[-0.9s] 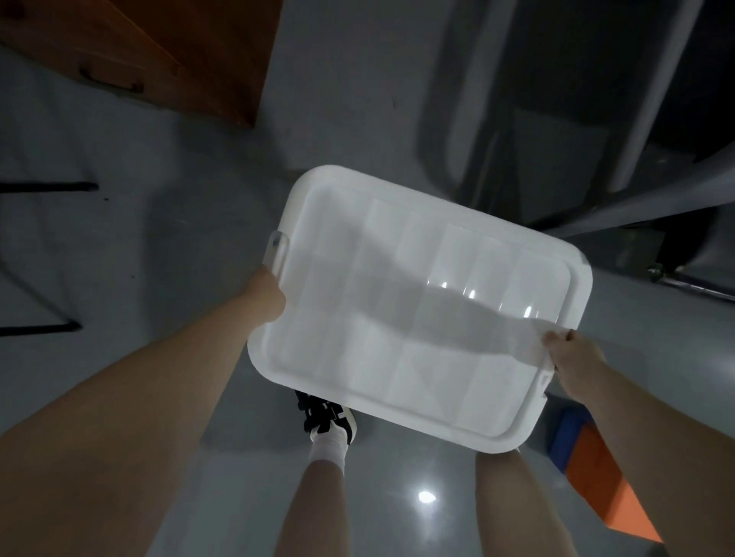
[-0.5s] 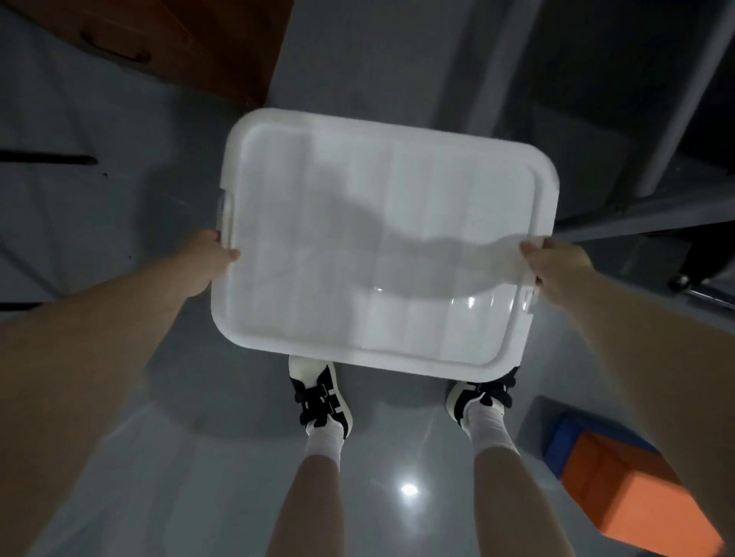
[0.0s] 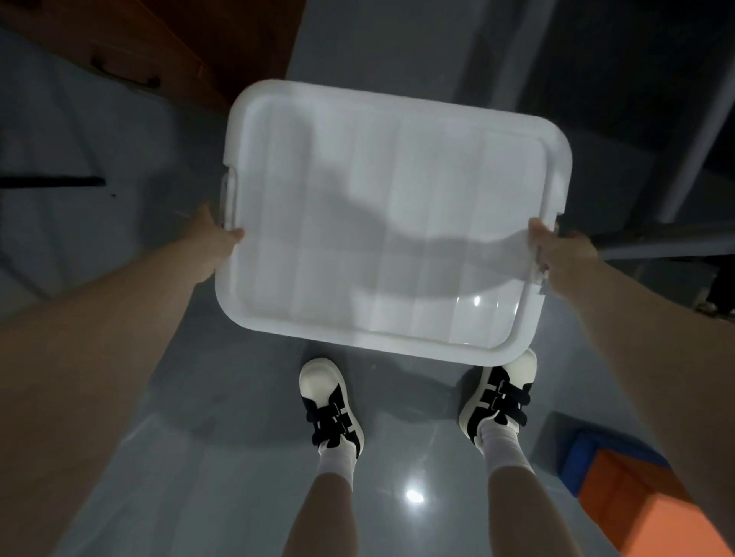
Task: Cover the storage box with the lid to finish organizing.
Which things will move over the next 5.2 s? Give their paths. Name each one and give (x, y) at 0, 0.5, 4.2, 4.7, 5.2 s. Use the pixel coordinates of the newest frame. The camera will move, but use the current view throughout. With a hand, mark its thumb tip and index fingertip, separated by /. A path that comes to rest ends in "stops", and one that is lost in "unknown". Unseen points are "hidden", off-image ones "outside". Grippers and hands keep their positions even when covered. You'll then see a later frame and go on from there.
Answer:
white plastic storage box with lid: (393, 223) (388, 226) outside outside outside
left hand: (245, 230)/(215, 209) (247, 236)/(238, 225) (369, 74)/(342, 111) unknown

